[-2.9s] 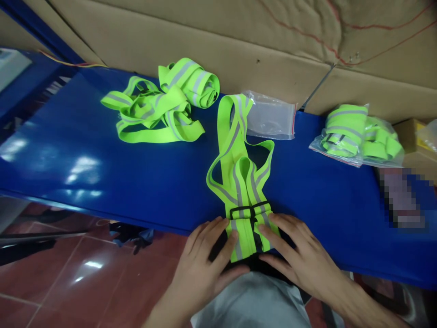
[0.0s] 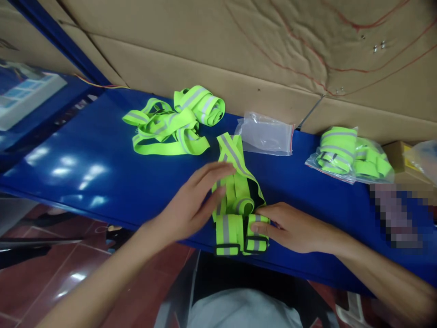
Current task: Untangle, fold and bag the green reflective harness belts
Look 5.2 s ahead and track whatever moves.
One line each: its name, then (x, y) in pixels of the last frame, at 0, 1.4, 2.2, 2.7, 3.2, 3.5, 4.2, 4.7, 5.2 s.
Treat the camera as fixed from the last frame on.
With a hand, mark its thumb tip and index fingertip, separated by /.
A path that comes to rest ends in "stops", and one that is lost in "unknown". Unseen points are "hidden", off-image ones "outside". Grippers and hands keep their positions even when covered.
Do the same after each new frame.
green reflective harness belt: (238, 202) (237, 214) (239, 224) (236, 209) (235, 209) (234, 211) (237, 217) (230, 219) (234, 232)
left hand: (222, 193)/(238, 177) (228, 273)/(229, 206) (228, 262)/(226, 230) (226, 218)/(223, 200) (229, 237)/(224, 209) (226, 230)/(225, 205) (222, 204)/(223, 200) (223, 205)/(225, 206) (228, 213)/(226, 218)
right hand: (249, 226)/(264, 234) (254, 251)/(245, 234) (253, 255)/(247, 235) (248, 215)/(245, 200) (249, 233)/(247, 206) (248, 233)/(245, 204) (242, 201)/(244, 199) (235, 232)/(225, 212) (233, 245)/(218, 238)

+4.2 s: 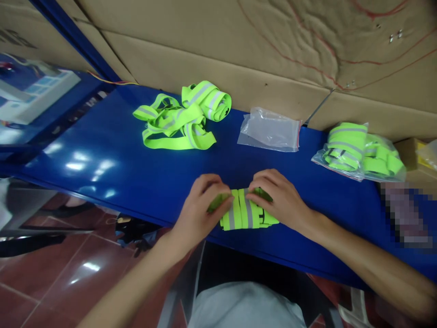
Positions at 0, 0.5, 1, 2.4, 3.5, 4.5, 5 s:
green reflective harness belt: (242, 210) (236, 211) (240, 224) (352, 184) (327, 198) (338, 197) (328, 194)
clear plastic zip bag: (270, 130) (270, 130) (270, 130) (273, 127) (298, 135) (321, 134) (298, 147)
left hand: (229, 197)/(229, 193) (230, 197)/(232, 199) (234, 205)/(232, 211) (287, 137)/(282, 139) (298, 171)/(303, 173) (306, 181)/(318, 182) (308, 194)/(308, 202)
right hand: (248, 194)/(250, 192) (241, 224)/(231, 204) (239, 236)/(224, 228) (367, 177)/(354, 164) (330, 187)/(318, 177) (344, 184)/(328, 169) (335, 180)/(326, 170)

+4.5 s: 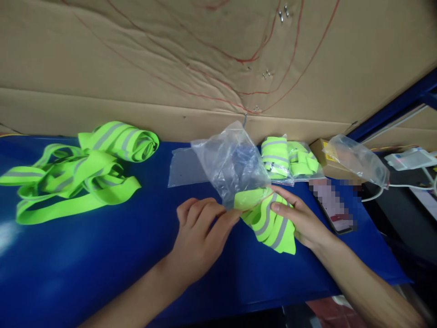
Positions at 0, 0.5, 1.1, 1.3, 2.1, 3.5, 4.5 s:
green reflective harness belt: (269, 219) (262, 217) (266, 222) (264, 216) (254, 217) (250, 213) (257, 234)
clear plastic zip bag: (231, 167) (219, 180) (215, 192) (219, 182) (214, 201) (223, 194) (223, 215)
left hand: (231, 217)/(239, 216) (240, 227)/(241, 236) (246, 238)/(245, 250) (255, 241)/(247, 226) (246, 231)/(247, 239) (250, 241)/(260, 233) (251, 228)/(263, 214)
right hand: (267, 207)/(260, 189) (261, 203)/(259, 190) (265, 208)/(261, 195) (262, 210)/(261, 192) (249, 218)/(254, 201) (255, 206)/(262, 204) (262, 208)/(257, 197)

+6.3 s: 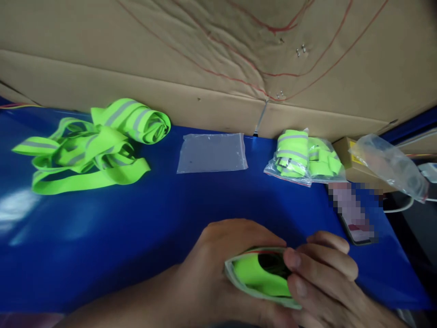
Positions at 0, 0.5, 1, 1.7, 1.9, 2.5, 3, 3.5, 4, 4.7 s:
green reflective harness belt: (261, 276) (251, 254) (254, 237) (249, 244) (250, 248) (248, 243) (242, 245) (239, 240) (238, 255) (236, 263)
clear plastic zip bag: (258, 273) (250, 252) (254, 235) (250, 241) (250, 243) (249, 239) (244, 240) (240, 236) (238, 251) (236, 260)
left hand: outside/(295, 257) (299, 314)/(286, 243) (284, 268)/(280, 223) (265, 218)/(264, 222) (266, 227)/(269, 223) (267, 232)/(262, 213) (250, 208)/(251, 211) (250, 209)/(247, 211) (257, 219)/(252, 225) (261, 226)/(254, 235)

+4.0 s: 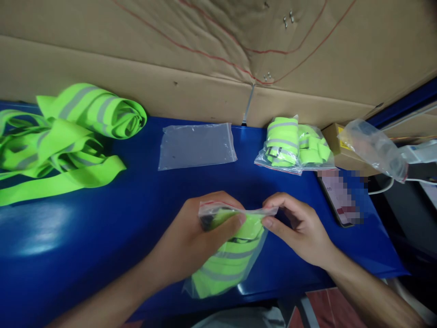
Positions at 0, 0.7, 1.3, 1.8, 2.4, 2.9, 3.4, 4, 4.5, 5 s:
green reflective harness belt: (229, 253) (227, 262) (224, 249) (226, 250) (233, 263) (235, 272) (240, 269) (242, 271) (241, 274) (243, 269)
clear plastic zip bag: (229, 250) (227, 259) (224, 247) (226, 247) (233, 259) (235, 268) (240, 266) (242, 267) (241, 270) (242, 266)
left hand: (247, 214)/(243, 221) (252, 221)/(246, 230) (244, 211)/(240, 221) (244, 213)/(242, 220) (255, 225)/(252, 233) (260, 231)/(257, 231) (258, 226)/(250, 236) (256, 223)/(254, 230) (257, 225)/(252, 237) (255, 224)/(248, 241)
right hand: (262, 220)/(266, 216) (255, 226)/(264, 234) (270, 212)/(270, 214) (269, 213)/(270, 216) (265, 227)/(270, 230) (262, 230)/(267, 231) (263, 228)/(267, 230) (262, 227)/(266, 231) (257, 226)/(261, 229) (257, 218)/(261, 226)

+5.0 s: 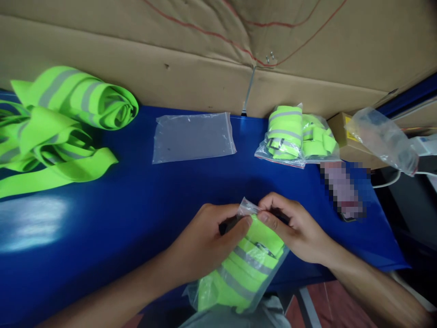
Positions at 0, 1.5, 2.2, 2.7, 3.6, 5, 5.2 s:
green reflective harness belt: (242, 266) (238, 257) (234, 242) (251, 197) (339, 135) (325, 134) (323, 134)
clear plastic zip bag: (241, 262) (238, 254) (237, 238) (254, 195) (339, 137) (325, 137) (323, 137)
left hand: (255, 219)/(247, 237) (255, 222)/(254, 235) (241, 250)/(248, 212) unknown
right hand: (257, 213)/(261, 221) (255, 224)/(252, 211) (264, 231)/(254, 208) (275, 197)/(273, 173) (363, 144)/(353, 136) unknown

